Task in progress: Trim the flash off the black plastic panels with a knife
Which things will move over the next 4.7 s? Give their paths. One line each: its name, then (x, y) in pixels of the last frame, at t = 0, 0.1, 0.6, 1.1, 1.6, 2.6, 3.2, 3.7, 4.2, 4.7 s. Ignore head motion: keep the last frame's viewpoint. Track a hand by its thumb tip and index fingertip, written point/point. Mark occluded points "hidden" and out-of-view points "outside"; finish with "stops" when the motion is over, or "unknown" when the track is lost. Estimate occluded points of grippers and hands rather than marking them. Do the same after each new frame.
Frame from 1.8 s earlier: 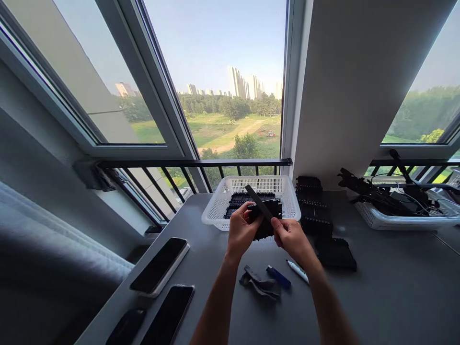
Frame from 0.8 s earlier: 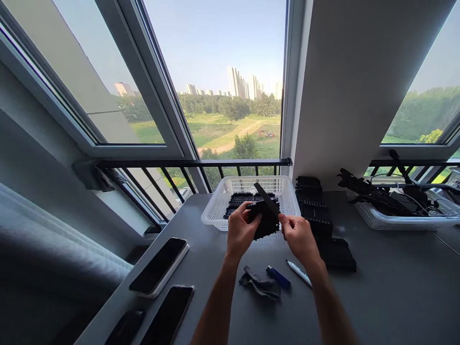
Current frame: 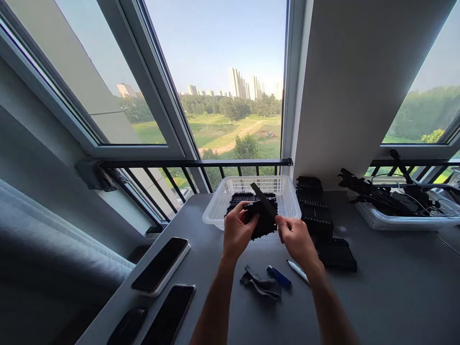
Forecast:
black plastic panel: (261, 218) (262, 218) (259, 217) (260, 218) (276, 232) (269, 218) stops
flat file with yellow and black handle: (284, 225) (286, 225) (294, 219) (295, 218) (299, 212) (302, 211) (291, 220) (290, 219) (298, 217) (299, 215)
left hand: (262, 215)/(257, 208) (262, 215)/(258, 208) (259, 213)/(254, 206) (260, 216)/(255, 207) (272, 227)/(277, 217) (268, 217)/(262, 209) (267, 215)/(259, 208) stops
right hand: (276, 217)/(283, 239) (278, 216)/(284, 237) (291, 212)/(288, 228) (289, 210)/(289, 229) (286, 208)/(288, 216) (294, 208)/(296, 215) (285, 215)/(298, 226) (284, 214)/(298, 227) (289, 213)/(303, 225) (292, 212)/(306, 225)

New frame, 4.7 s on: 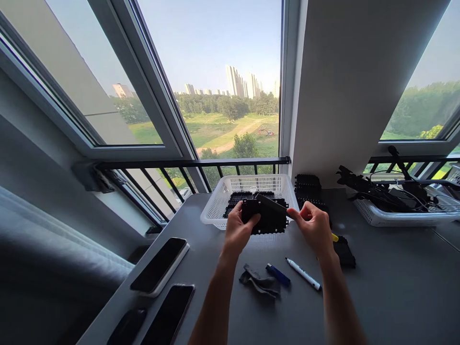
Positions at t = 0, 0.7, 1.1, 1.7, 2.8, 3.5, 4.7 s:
black plastic panel: (264, 216) (259, 216) (265, 219) (263, 219) (269, 226) (270, 212) (265, 217)
flat file with yellow and black handle: (297, 214) (302, 214) (291, 217) (296, 216) (297, 212) (300, 213) (288, 221)
right hand: (289, 210)/(304, 223) (293, 208)/(306, 221) (284, 213)/(300, 225) (287, 213)/(303, 224) (284, 216)/(289, 222) (287, 209)/(291, 212) (279, 214)/(283, 232)

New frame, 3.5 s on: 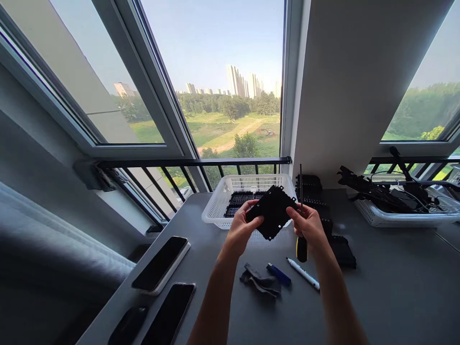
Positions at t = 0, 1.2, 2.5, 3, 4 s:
flat file with yellow and black handle: (301, 213) (289, 221) (300, 215) (294, 213) (290, 221)
left hand: (266, 217)/(260, 203) (267, 215)/(259, 207) (265, 213)/(257, 207) (259, 206)/(250, 191) (252, 209)/(237, 207)
right hand: (288, 209)/(292, 211) (281, 213)/(284, 231) (292, 206)/(293, 224) (283, 213)/(284, 220) (285, 204)/(271, 210)

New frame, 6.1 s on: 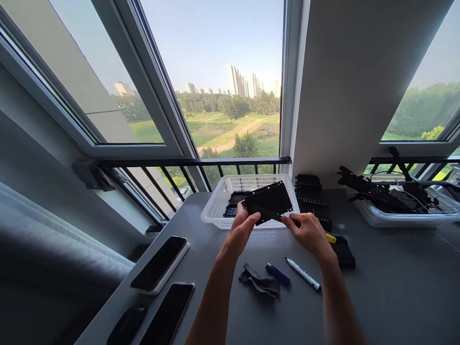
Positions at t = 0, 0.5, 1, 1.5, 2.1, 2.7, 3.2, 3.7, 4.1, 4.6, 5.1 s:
black plastic panel: (267, 202) (265, 203) (264, 204) (258, 207) (248, 204) (270, 204) (280, 203) (268, 226) (258, 217) (250, 215) (250, 216)
flat file with yellow and black handle: (292, 222) (293, 222) (294, 223) (303, 221) (308, 218) (301, 213) (299, 220) (288, 228) (295, 224) (298, 225) (301, 227)
left hand: (260, 212)/(255, 201) (259, 206)/(252, 201) (258, 207)/(251, 201) (253, 206)/(246, 199) (244, 205)/(238, 197) (264, 208)/(255, 204) (285, 229)/(283, 222) (273, 224)/(251, 204) (260, 218)/(237, 202) (252, 214)/(228, 205) (253, 216)/(228, 205)
right hand: (282, 218)/(290, 232) (283, 218)/(291, 232) (283, 218)/(289, 231) (292, 216)/(297, 230) (298, 214)/(303, 228) (284, 208)/(292, 208) (285, 211)/(281, 199) (275, 229)/(267, 222) (283, 219)/(291, 231) (285, 222)/(293, 232) (287, 225)/(297, 234)

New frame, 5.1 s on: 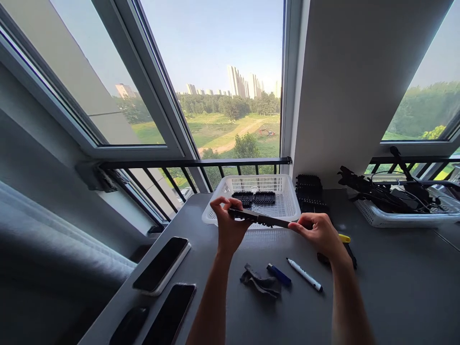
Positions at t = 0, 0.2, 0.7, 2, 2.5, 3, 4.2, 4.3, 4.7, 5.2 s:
black plastic panel: (251, 217) (260, 220) (264, 222) (274, 227) (274, 212) (272, 217) (265, 217) (259, 215) (265, 218) (254, 215)
flat file with yellow and black handle: (302, 227) (294, 225) (296, 226) (298, 224) (304, 216) (304, 215) (299, 224) (305, 224) (297, 224) (311, 224)
left hand: (255, 217)/(230, 205) (260, 219)/(239, 207) (262, 220)/(244, 209) (279, 224)/(263, 214) (265, 223)/(263, 213) (269, 215)/(262, 200) (258, 220)/(257, 212) (256, 218)/(252, 210) (258, 219)/(257, 213) (251, 217)/(247, 209)
right hand: (288, 225)/(298, 235) (287, 223)/(294, 233) (290, 225)/(298, 235) (280, 224)/(290, 225) (290, 210)/(294, 200) (289, 212)/(291, 203) (290, 219)/(304, 235) (293, 218)/(307, 234) (288, 219)/(303, 235) (299, 218)/(316, 234)

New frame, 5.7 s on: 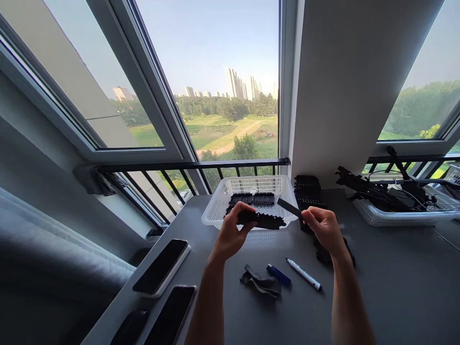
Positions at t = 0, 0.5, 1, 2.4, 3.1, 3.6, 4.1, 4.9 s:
black plastic panel: (262, 220) (266, 227) (265, 221) (254, 218) (259, 224) (270, 253) (272, 259) (255, 251)
flat file with yellow and black handle: (312, 219) (300, 234) (308, 253) (337, 297) (343, 305) stops
crumpled gray cloth strip: (260, 283) (260, 283) (260, 283) (260, 283) (251, 283) (291, 236) (288, 248) (279, 260)
left hand: (255, 222)/(253, 213) (264, 218)/(260, 212) (249, 206)/(257, 196) (238, 204)/(256, 194) (243, 211)/(261, 207) (257, 239)/(277, 237) (259, 245)/(276, 239) (237, 241)/(257, 233)
right hand: (301, 213)/(308, 228) (281, 231)/(282, 234) (299, 251)/(302, 241) (323, 280)/(323, 273) (258, 283)/(250, 284) (296, 239)/(291, 230) (290, 253)/(285, 236) (286, 268)/(275, 261)

